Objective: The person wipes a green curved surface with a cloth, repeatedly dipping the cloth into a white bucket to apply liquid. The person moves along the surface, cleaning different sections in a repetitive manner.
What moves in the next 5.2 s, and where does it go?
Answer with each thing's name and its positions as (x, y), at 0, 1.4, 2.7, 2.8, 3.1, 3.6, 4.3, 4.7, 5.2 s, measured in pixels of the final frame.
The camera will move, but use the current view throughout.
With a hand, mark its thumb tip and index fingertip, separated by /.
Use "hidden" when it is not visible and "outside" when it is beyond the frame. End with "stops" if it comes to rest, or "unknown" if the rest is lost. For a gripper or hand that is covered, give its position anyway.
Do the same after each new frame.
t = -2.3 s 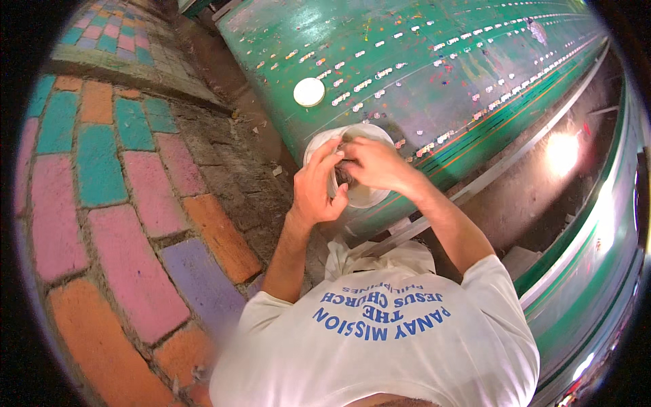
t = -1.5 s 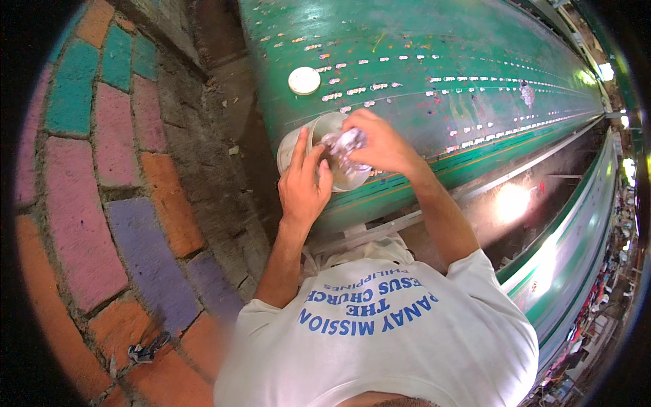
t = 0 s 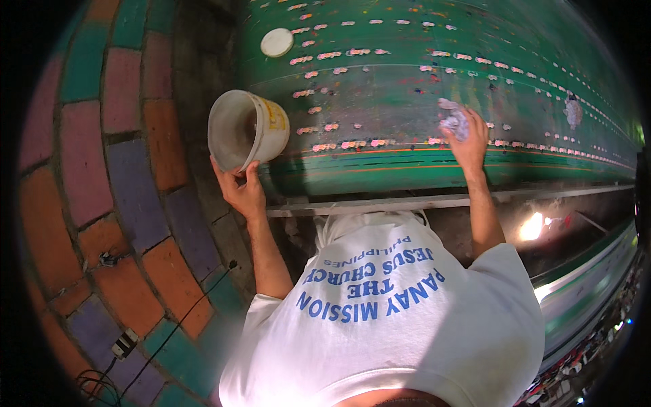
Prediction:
white plastic bucket with yellow label: (247, 130) (275, 178) (259, 152) (258, 149) (254, 150) (252, 150) (252, 147) (253, 145) (270, 150)
small pale lavender cloth: (454, 120) outside (378, 74) (382, 86) (393, 28) (418, 42) (334, 144) (452, 125) (469, 122)
left hand: (253, 161)/(242, 168) (290, 213)/(270, 214) (268, 183)/(259, 192) (267, 181)/(260, 190) (265, 180)/(230, 183) (263, 179)/(229, 184) (270, 172)/(264, 184) (269, 173)/(262, 180) (289, 177)/(282, 183)
right hand: (443, 128)/(458, 109) (290, 2)/outside (359, 83)/(358, 68) (366, 105)/(364, 89) (376, 39)/(377, 27) (404, 58)/(405, 42) (322, 168)/(318, 158) (437, 132)/(442, 120) (452, 121)/(463, 110)

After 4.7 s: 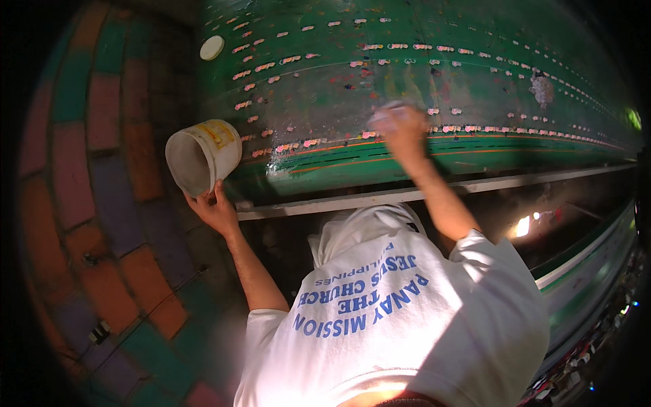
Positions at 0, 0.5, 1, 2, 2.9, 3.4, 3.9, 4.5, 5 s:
white plastic bucket with yellow label: (202, 156) (215, 159) (309, 155) (336, 150) (251, 168) (282, 138) (282, 140) (276, 144) (285, 148)
small pale lavender cloth: (392, 117) (412, 115) (452, 110) (395, 76) (339, 141) (508, 63) (355, 42) (497, 33) outside
left hand: (217, 181)/(212, 187) (233, 183)/(228, 189) (316, 192)/(305, 195) (348, 183)/(338, 185) (270, 200)/(264, 209) (292, 172)/(272, 171) (295, 172)/(268, 175) (292, 178)/(260, 179) (299, 185)/(273, 186)
right hand: (381, 127)/(384, 114) (398, 115)/(409, 102) (421, 119)/(427, 106) (373, 98)/(370, 88) (332, 167)/(325, 155) (496, 59)/(504, 57) (333, 62)/(335, 53) (486, 31)/(493, 29) outside

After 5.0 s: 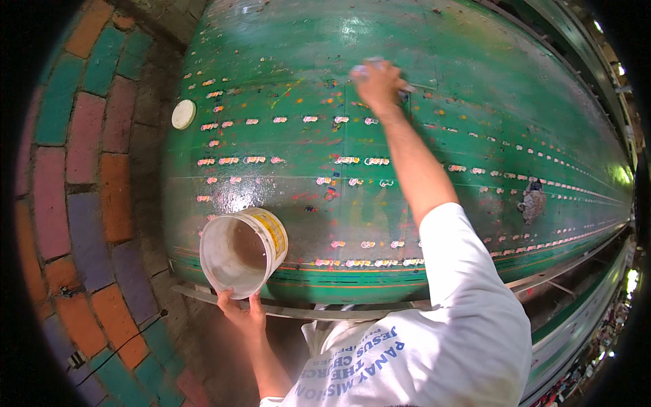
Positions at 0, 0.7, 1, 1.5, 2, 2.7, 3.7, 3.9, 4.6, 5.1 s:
white plastic bucket with yellow label: (243, 251) (238, 242) (282, 271) (352, 276) (389, 273) (399, 261) (422, 299) (401, 315) (453, 283) (535, 259)
small pale lavender cloth: (373, 73) (497, 104) (527, 132) (440, 207) (533, 239) (506, 241) (559, 235) (559, 235) (558, 229) (552, 224)
crumpled stained gray rag: (533, 203) (533, 203) (533, 203) (533, 203) (533, 203) (533, 203) (509, 204) (465, 218) (396, 239) (396, 239)
left hand: (252, 290)/(228, 289) (250, 278)/(237, 290) (291, 305)/(277, 318) (355, 316)/(332, 323) (384, 308)/(364, 312) (392, 295)/(374, 301) (426, 327)/(413, 339) (407, 342)/(392, 356) (446, 316)/(435, 321) (522, 284)/(527, 278)
right hand: (357, 74)/(362, 65) (471, 101)/(476, 95) (510, 121)/(515, 118) (405, 224)/(409, 208) (521, 227)/(530, 226) (476, 238)/(484, 228) (495, 215)/(499, 203) (455, 238)/(460, 226) (538, 227)/(548, 217) (536, 223)/(542, 211)

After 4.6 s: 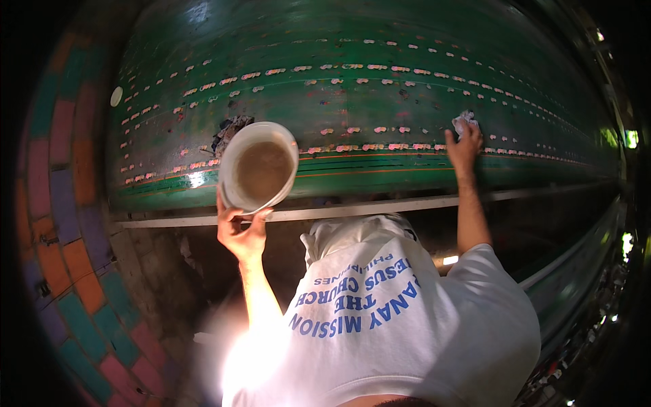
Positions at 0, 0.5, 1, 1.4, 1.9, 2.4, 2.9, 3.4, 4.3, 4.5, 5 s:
white plastic bucket with yellow label: (258, 166) (398, 142) (426, 139) (428, 145) (432, 143) (384, 126) (271, 148) (272, 140) (274, 129) (269, 132) (262, 139)
small pale lavender cloth: (465, 124) (462, 125) (458, 151) (467, 141) (476, 129) (485, 119) (469, 120) (336, 130) (415, 124) (370, 117) (492, 90)
left hand: (266, 208)/(241, 206) (390, 180)/(378, 163) (429, 177)/(427, 160) (437, 181)/(438, 168) (441, 174)/(446, 164) (386, 165)/(366, 162) (270, 177)/(251, 187) (276, 176)/(254, 179) (276, 165)/(253, 168) (270, 163)/(250, 169) (263, 170)/(246, 176)
right hand: (445, 133)/(459, 120) (449, 133)/(455, 118) (434, 161)/(421, 145) (408, 162)/(396, 148) (416, 163)/(401, 147) (477, 114)/(472, 103) (457, 124)/(464, 111) (323, 152)/(322, 137) (403, 134)/(407, 124) (333, 147)/(332, 135) (482, 90)/(486, 88)

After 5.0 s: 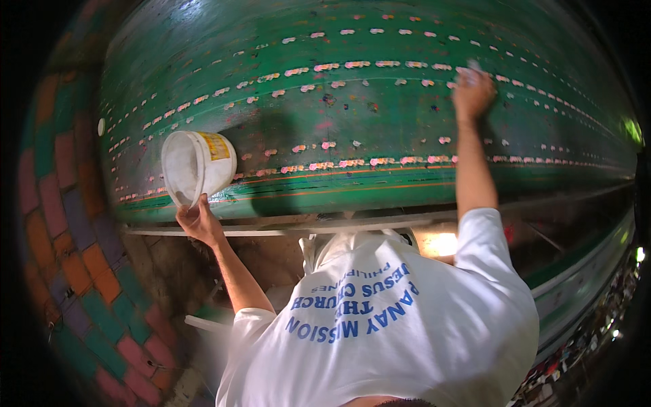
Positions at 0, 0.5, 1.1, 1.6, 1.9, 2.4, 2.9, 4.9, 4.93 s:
white plastic bucket with yellow label: (198, 167) (235, 193) (222, 168) (230, 156) (232, 180) (218, 164) (325, 142) (287, 152) (288, 151)
small pale lavender cloth: (471, 75) (272, 65) (409, 17) (408, 4) (241, 38) (278, 126) (487, 129) (422, 57) (401, 56)
left hand: (201, 196)/(188, 203) (248, 225)/(231, 237) (228, 203)/(214, 211) (241, 191)/(220, 199) (247, 217)/(224, 224) (226, 202)/(210, 211) (320, 184)/(296, 183) (298, 186)/(280, 197) (299, 187)/(279, 197)
right hand: (463, 74)/(469, 71) (260, 91)/(259, 82) (401, 21)/(406, 14) (396, 3)/(408, 1) (234, 51)/(237, 43) (279, 144)/(274, 136) (483, 130)/(490, 120) (417, 64)/(419, 58) (397, 65)/(399, 58)

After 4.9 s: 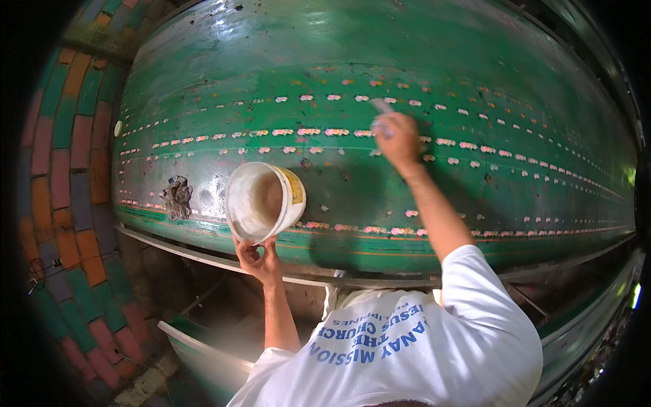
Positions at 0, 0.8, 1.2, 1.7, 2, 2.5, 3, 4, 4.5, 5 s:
white plastic bucket with yellow label: (265, 201) (264, 186) (270, 185) (266, 181) (261, 177) (288, 173) (408, 193) (494, 231) (495, 234) (493, 238)
small pale lavender cloth: (386, 120) (495, 107) (450, 76) (289, 97) (439, 103) (488, 201) (473, 206) (521, 216) hidden hidden
left hand: (270, 234)/(252, 240) (269, 224)/(243, 222) (282, 223)/(246, 217) (270, 216)/(240, 214) (259, 208)/(234, 207) (283, 205)/(258, 204) (398, 228)/(371, 217) (484, 262)/(488, 244) (495, 262)/(499, 246) (492, 263)/(498, 250)
right hand: (381, 129)/(384, 122) (489, 104)/(494, 100) (441, 73)/(450, 70) (285, 108)/(283, 91) (434, 107)/(439, 98) (475, 202)/(492, 193) (468, 214)/(480, 202) (518, 219)/(518, 201) (469, 238)/(460, 219) (472, 238)/(460, 223)

